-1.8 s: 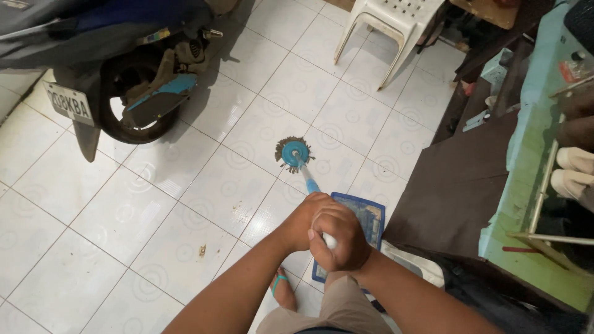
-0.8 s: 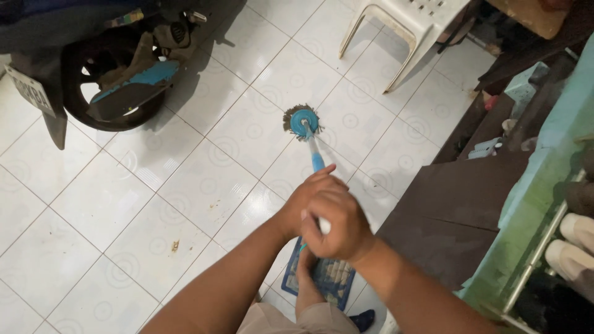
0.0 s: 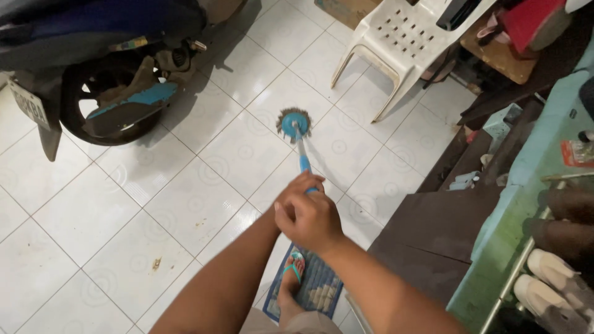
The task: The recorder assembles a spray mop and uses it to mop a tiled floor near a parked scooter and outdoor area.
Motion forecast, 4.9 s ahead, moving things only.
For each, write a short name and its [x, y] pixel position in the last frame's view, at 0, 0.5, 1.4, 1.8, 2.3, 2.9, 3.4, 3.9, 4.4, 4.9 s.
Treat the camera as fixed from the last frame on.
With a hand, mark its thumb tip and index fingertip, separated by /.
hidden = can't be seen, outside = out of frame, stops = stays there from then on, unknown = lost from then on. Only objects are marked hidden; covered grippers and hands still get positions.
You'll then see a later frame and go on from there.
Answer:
blue spin mop with round head: [303, 155] [317, 156] [255, 182] [238, 183] [214, 189] [176, 197] [241, 239] [250, 242] [260, 220] [260, 201]
left hand: [319, 202]/[320, 196] [328, 189]/[335, 186] [294, 217]/[291, 208] [277, 216]/[273, 210] [261, 225]/[260, 223] [199, 263]/[213, 247] [231, 303]/[248, 289] [252, 301]/[261, 288] [256, 271]/[264, 260] [253, 259]/[266, 245]
right hand: [279, 205]/[290, 210] [295, 197]/[303, 200] [264, 219]/[268, 217] [241, 234]/[246, 231] [211, 237]/[223, 236] [146, 289]/[143, 273] [184, 299]/[189, 317] [216, 288]/[221, 299] [228, 265]/[231, 278] [226, 254]/[230, 265]

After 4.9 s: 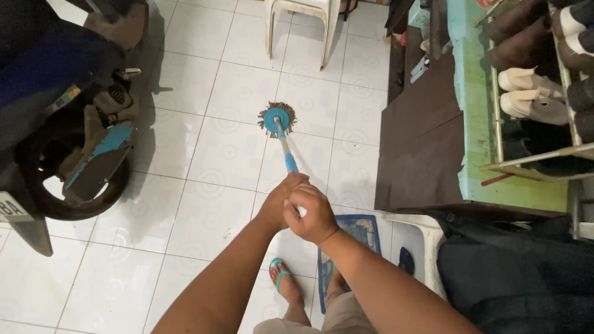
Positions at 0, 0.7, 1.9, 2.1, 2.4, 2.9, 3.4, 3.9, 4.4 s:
blue spin mop with round head: [288, 153] [310, 146] [354, 158] [358, 184] [365, 175] [396, 199] [427, 209] [434, 191] [425, 179]
left hand: [307, 205]/[309, 190] [317, 201]/[319, 184] [361, 218]/[364, 192] [378, 239]/[377, 223] [377, 221]/[378, 208] [406, 247]/[407, 232] [438, 261]/[441, 242] [446, 234]/[444, 221] [434, 225]/[431, 215]
right hand: [289, 203]/[297, 208] [292, 193]/[299, 198] [344, 204]/[353, 211] [360, 234]/[368, 238] [365, 226]/[371, 231] [404, 261]/[414, 268] [430, 268]/[441, 276] [452, 234]/[461, 242] [437, 228]/[443, 235]

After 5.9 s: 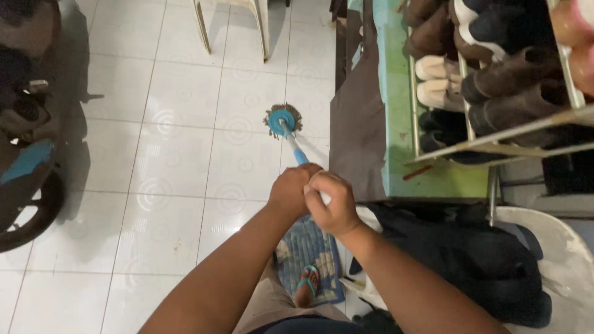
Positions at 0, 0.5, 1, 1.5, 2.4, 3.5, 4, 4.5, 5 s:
blue spin mop with round head: [296, 148] [284, 116] [291, 101] [311, 97] [304, 78] [270, 93] [256, 98] [252, 123] [249, 137]
left hand: [318, 192]/[317, 182] [303, 157]/[303, 149] [319, 145]/[319, 137] [341, 137]/[341, 126] [328, 121]/[325, 113] [302, 130]/[300, 123] [287, 128]/[285, 120] [287, 154]/[282, 145] [287, 161]/[283, 151]
right hand: [307, 187]/[311, 192] [288, 152]/[291, 156] [304, 138]/[309, 141] [327, 132]/[335, 136] [317, 111]/[324, 113] [292, 130]/[299, 131] [277, 127]/[283, 128] [277, 159]/[285, 161] [277, 167]/[286, 167]

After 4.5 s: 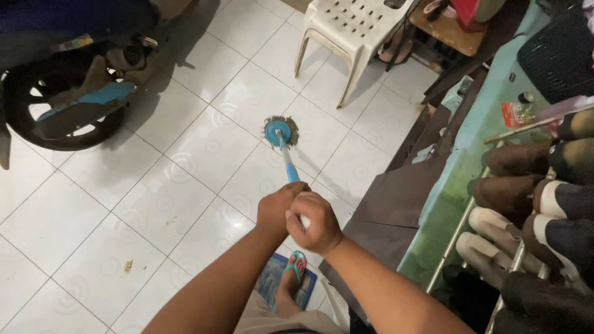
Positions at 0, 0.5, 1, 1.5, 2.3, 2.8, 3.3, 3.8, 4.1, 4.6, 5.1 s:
blue spin mop with round head: [289, 162] [278, 175] [254, 180] [234, 180] [231, 164] [221, 144] [214, 129] [219, 118] [240, 110] [255, 109] [276, 113]
left hand: [305, 205]/[306, 193] [302, 213]/[302, 201] [276, 218]/[278, 203] [261, 216]/[262, 203] [260, 202]/[258, 184] [247, 192]/[253, 177] [245, 175]/[249, 159] [244, 169]/[252, 154] [253, 162]/[262, 154] [264, 159]/[274, 149] [285, 167]/[296, 156]
right hand: [291, 212]/[297, 218] [286, 222]/[294, 227] [256, 234]/[266, 238] [236, 229]/[247, 234] [237, 210]/[246, 215] [222, 192]/[230, 198] [206, 168]/[211, 174] [205, 156]/[213, 162] [217, 153]/[224, 160] [232, 147]/[238, 153] [255, 155]/[262, 161]

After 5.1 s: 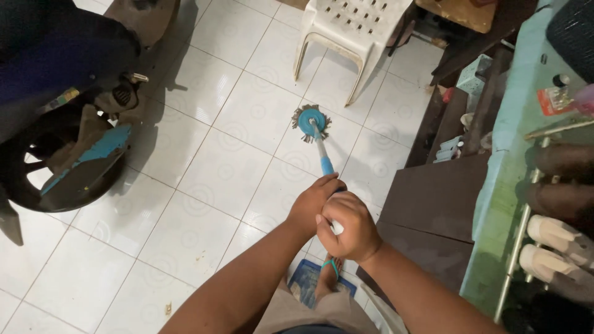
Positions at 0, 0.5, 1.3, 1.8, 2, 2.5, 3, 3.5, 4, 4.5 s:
blue spin mop with round head: [324, 156] [352, 164] [372, 164] [360, 159] [346, 169] [317, 160] [375, 182] [410, 181] [419, 179] [388, 208]
left hand: [335, 205]/[344, 191] [372, 227]/[379, 211] [384, 215]/[389, 203] [379, 202]/[382, 189] [373, 217]/[373, 204] [335, 217]/[340, 207] [378, 244]/[384, 236] [402, 238]/[411, 226] [404, 226]/[416, 215] [393, 236]/[396, 214]
right hand: [321, 217]/[330, 224] [352, 226]/[364, 233] [377, 218]/[384, 224] [377, 204]/[383, 209] [375, 218]/[377, 222] [328, 216]/[335, 221] [370, 244]/[376, 250] [398, 230]/[406, 238] [412, 224]/[418, 231] [417, 248]/[414, 216]

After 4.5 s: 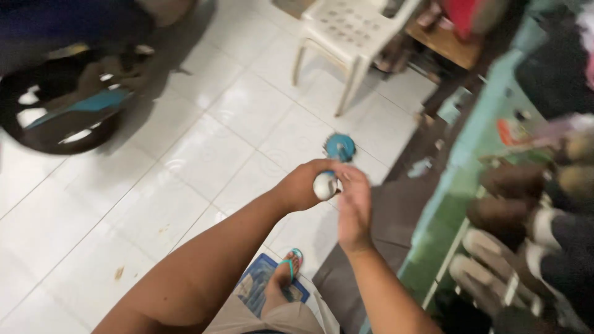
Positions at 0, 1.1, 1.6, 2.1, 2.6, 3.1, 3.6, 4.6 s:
blue spin mop with round head: [332, 170] outside outside outside outside outside outside hidden
left hand: [333, 196]/[339, 177] outside outside outside outside unknown
right hand: [342, 194]/[344, 167] outside outside outside outside outside outside unknown

